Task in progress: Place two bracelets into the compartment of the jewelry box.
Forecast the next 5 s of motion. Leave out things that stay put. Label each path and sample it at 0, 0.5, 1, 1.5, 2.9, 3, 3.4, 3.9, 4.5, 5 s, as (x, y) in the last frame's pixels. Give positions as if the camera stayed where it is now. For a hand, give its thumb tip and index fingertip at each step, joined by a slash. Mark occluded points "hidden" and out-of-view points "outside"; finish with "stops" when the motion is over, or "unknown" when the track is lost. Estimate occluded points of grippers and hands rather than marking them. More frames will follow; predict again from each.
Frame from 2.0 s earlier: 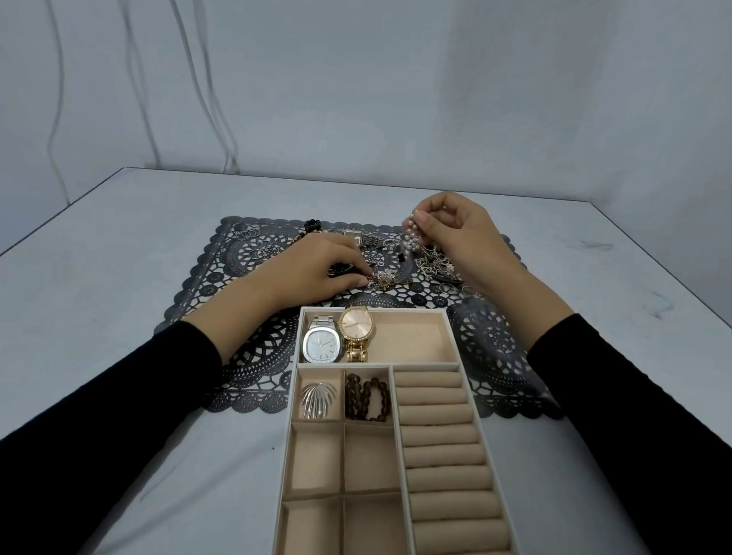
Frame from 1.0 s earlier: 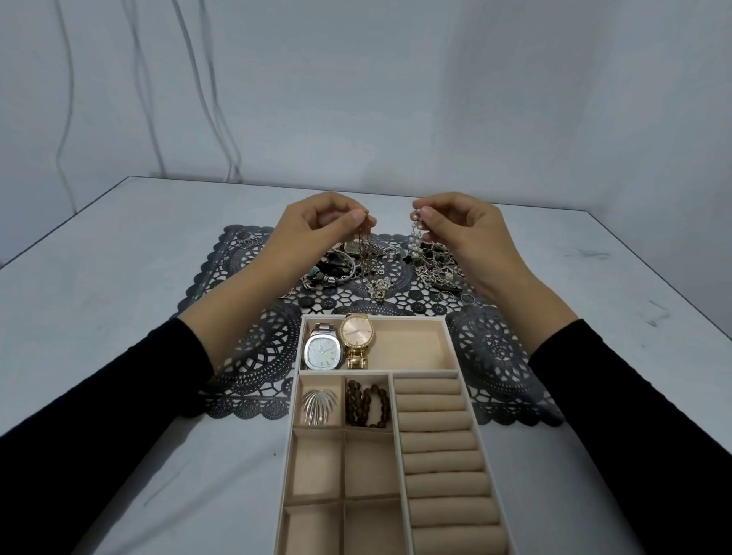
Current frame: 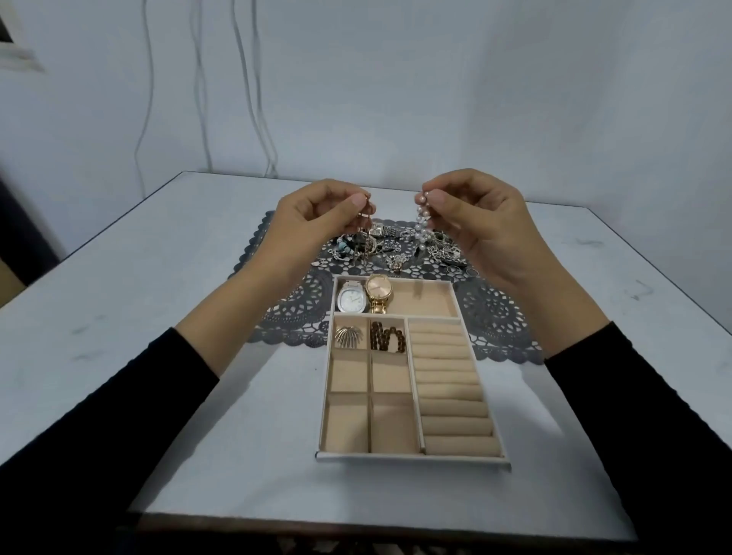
pearl bracelet: (423, 220) (396, 320) (393, 363) (389, 379) (393, 383) stops
gold chain bracelet: (366, 224) (349, 262) (334, 254) (340, 269) (346, 286) (351, 288) (366, 309) (357, 347) (352, 370) (352, 374)
left hand: (362, 201)/(367, 199) (344, 234)/(349, 231) (326, 225)/(331, 221) (337, 237)/(341, 235) (349, 247)/(351, 243) (350, 251)/(354, 246) (370, 275)/(376, 273) (360, 309)/(363, 302) (353, 355)/(357, 348) (351, 363)/(361, 356)
right hand: (433, 201)/(427, 189) (396, 294)/(389, 286) (398, 342)/(387, 333) (389, 363)/(379, 355) (463, 268)/(452, 256) (467, 281)/(460, 265) (462, 302)/(458, 294) (462, 302)/(456, 288) stops

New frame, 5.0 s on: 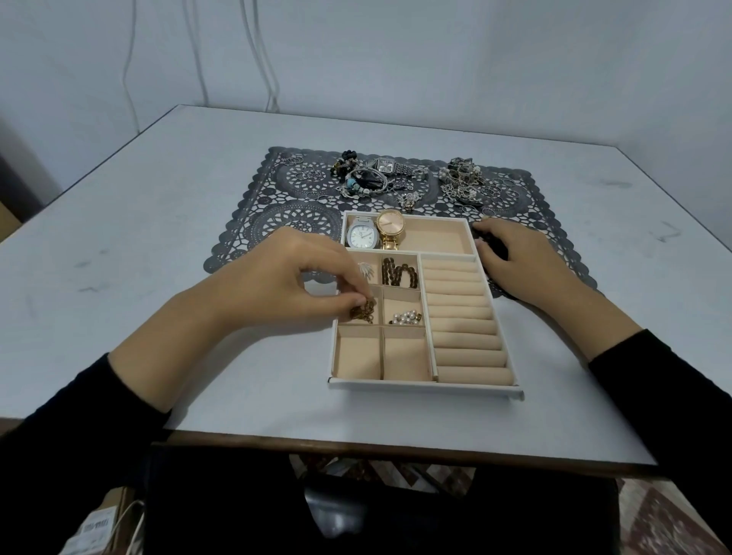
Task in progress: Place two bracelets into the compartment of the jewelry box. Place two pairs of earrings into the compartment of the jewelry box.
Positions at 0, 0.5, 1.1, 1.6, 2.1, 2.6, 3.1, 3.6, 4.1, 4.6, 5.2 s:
gold ornate earring: (409, 201) (409, 201) (409, 201) (409, 201) (426, 183) (429, 176) (431, 169) (436, 159) (442, 153) (441, 156) (425, 176)
thin silver chain piece with blue stone: hidden hidden hidden hidden (399, 197) (402, 198) (402, 180) (404, 132) (403, 87) (409, 84) (376, 133)
silver bangle with turquoise bead: (366, 182) (366, 182) (366, 182) (366, 182) (366, 182) (366, 182) (366, 182) (366, 182) (365, 163) (393, 161) (381, 201)
left hand: (363, 296)/(372, 289) (344, 240)/(355, 235) (355, 185)/(367, 172) (395, 187)/(405, 181) (395, 192)/(397, 192) (399, 197)/(402, 194) (399, 175)/(399, 174) (392, 134)/(393, 134) (392, 93)/(392, 90) (394, 86)/(397, 82) (365, 136)/(367, 135)
right hand: (477, 239)/(470, 226) (480, 237)/(472, 225) (447, 178)/(443, 164) (412, 195)/(405, 193) (433, 174)/(430, 174) (437, 168)/(437, 163) (438, 165)/(434, 159) (443, 156)/(440, 150) (445, 150)/(444, 145) (445, 153)/(444, 146) (432, 176)/(429, 171)

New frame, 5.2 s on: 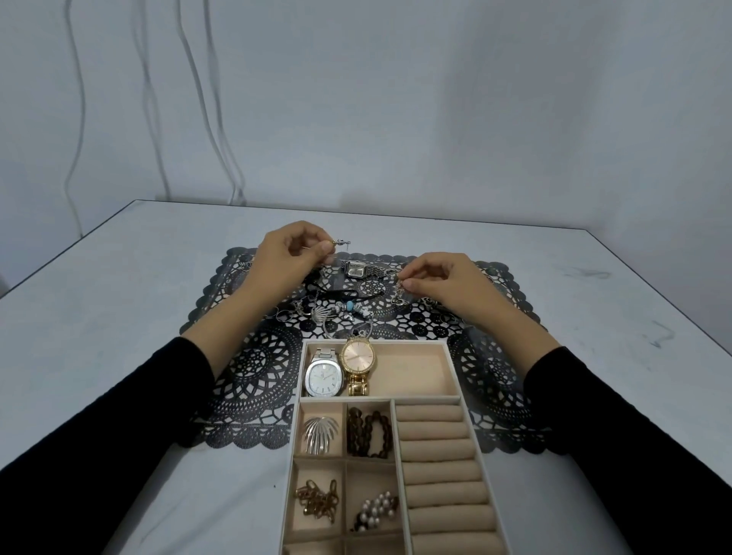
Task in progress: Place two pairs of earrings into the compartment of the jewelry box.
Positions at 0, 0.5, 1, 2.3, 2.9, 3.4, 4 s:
gold ornate earring: (397, 287) (402, 273) (419, 242) (382, 436) (361, 500) (360, 512) (361, 511)
thin silver chain piece with blue stone: (341, 243) (340, 211) (347, 205) (300, 313) (296, 307) (294, 306) (301, 316)
left hand: (329, 246)/(331, 245) (328, 214)/(329, 210) (331, 208)/(331, 204) (277, 318)/(278, 311) (272, 311)/(270, 307) (269, 311)/(267, 309) (279, 320)/(276, 316)
right hand: (404, 284)/(401, 278) (410, 272)/(407, 265) (429, 238)/(426, 226) (397, 437)/(376, 415) (374, 492)/(350, 474) (377, 498)/(357, 479) (401, 403)/(382, 380)

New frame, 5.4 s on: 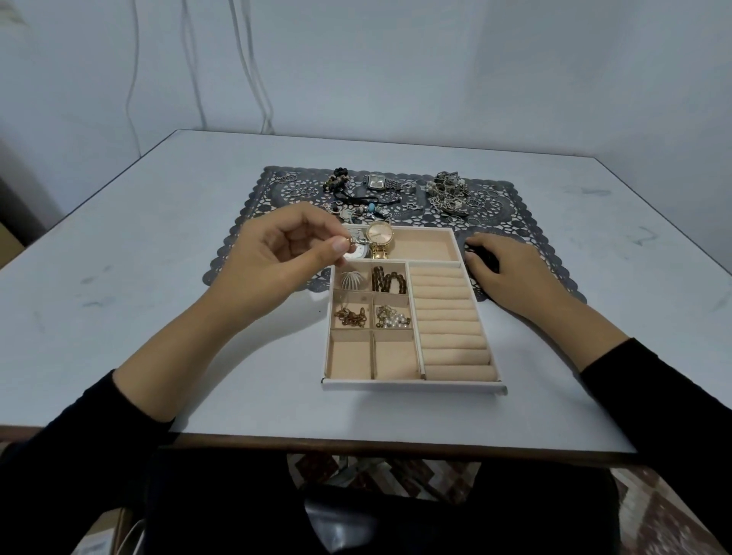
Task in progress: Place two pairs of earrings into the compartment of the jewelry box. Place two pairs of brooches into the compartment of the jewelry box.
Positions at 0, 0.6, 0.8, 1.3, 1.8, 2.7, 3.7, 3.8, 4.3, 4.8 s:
thin silver chain piece with blue stone: (358, 243) (348, 263) (338, 254) (346, 276) (358, 297) (351, 313) stops
left hand: (344, 244)/(347, 236) (334, 261)/(338, 254) (326, 249)/(327, 243) (337, 270)/(337, 264) (348, 291)/(358, 283) (332, 294)/(357, 289) (357, 202)/(369, 193) (363, 197)/(374, 188) (406, 179)/(413, 176) (409, 187)/(414, 184)
right hand: (468, 252)/(463, 244) (470, 253)/(463, 245) (470, 253)/(463, 243) (469, 254)/(462, 244) (468, 254)/(464, 241) (470, 253)/(463, 244) (420, 203)/(415, 193) (417, 204)/(411, 194) (415, 199)/(411, 198) (410, 202)/(411, 200)

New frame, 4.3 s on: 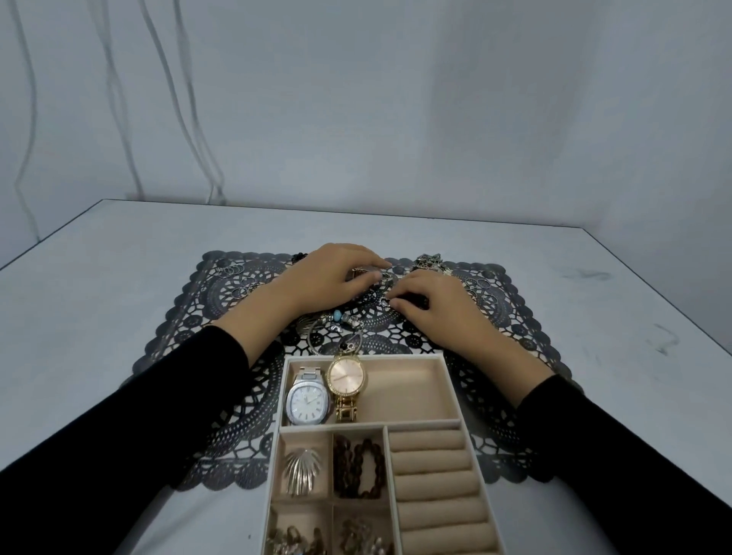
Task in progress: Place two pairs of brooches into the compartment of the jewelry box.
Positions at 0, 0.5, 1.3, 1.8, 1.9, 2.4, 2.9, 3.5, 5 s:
silver heart-shaped earring: hidden (387, 304) (405, 278) (393, 290) (391, 298) (365, 424) (351, 535) outside (353, 548)
gold looped earring: hidden (390, 280) (394, 266) (353, 282) (341, 293) (301, 391) (290, 387) (298, 392) (315, 461)
left hand: (380, 274)/(389, 267) (384, 281)/(390, 275) (383, 264)/(386, 261) (339, 291)/(343, 281) (329, 308)/(331, 294) (284, 423)/(295, 401) (269, 424)/(278, 400) (273, 426)/(282, 402) (303, 495)/(316, 469)
right hand: (392, 299)/(386, 296) (386, 302)/(387, 299) (408, 276)/(411, 271) (401, 298)/(401, 283) (402, 308)/(398, 292) (380, 435)/(367, 411) (363, 534)/(349, 506) (351, 548)/(330, 549) (459, 388)/(457, 373)

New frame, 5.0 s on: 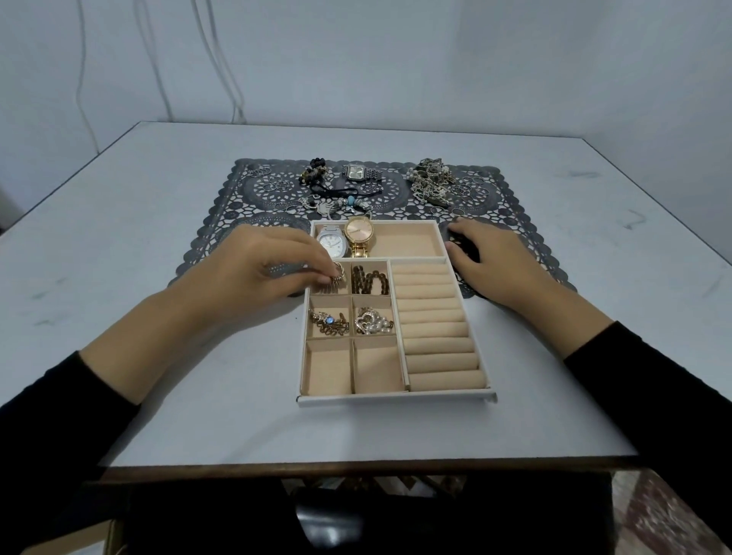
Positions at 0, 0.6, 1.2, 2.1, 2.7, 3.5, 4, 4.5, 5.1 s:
silver shell-shaped brooch: (325, 208) (325, 208) (325, 208) (325, 208) (325, 208) (324, 207) (327, 194) (337, 165) (362, 155)
small silver brooch: hidden hidden hidden hidden (301, 199) (309, 201) (310, 190) (304, 153) (305, 155)
left hand: (332, 276)/(340, 270) (334, 282)/(345, 271) (303, 200)/(316, 190) (319, 191)/(333, 183) (285, 198)/(296, 198) (301, 200)/(309, 197) (301, 184)/(304, 184) (296, 151)/(299, 153) (294, 153)/(299, 153)
right hand: (448, 242)/(448, 237) (448, 241)/(444, 232) (464, 216)/(459, 208) (393, 195)/(387, 189) (330, 192)/(322, 183) (321, 208)/(320, 199) (327, 187)/(328, 191) (339, 158)/(336, 155) (368, 149)/(364, 139)

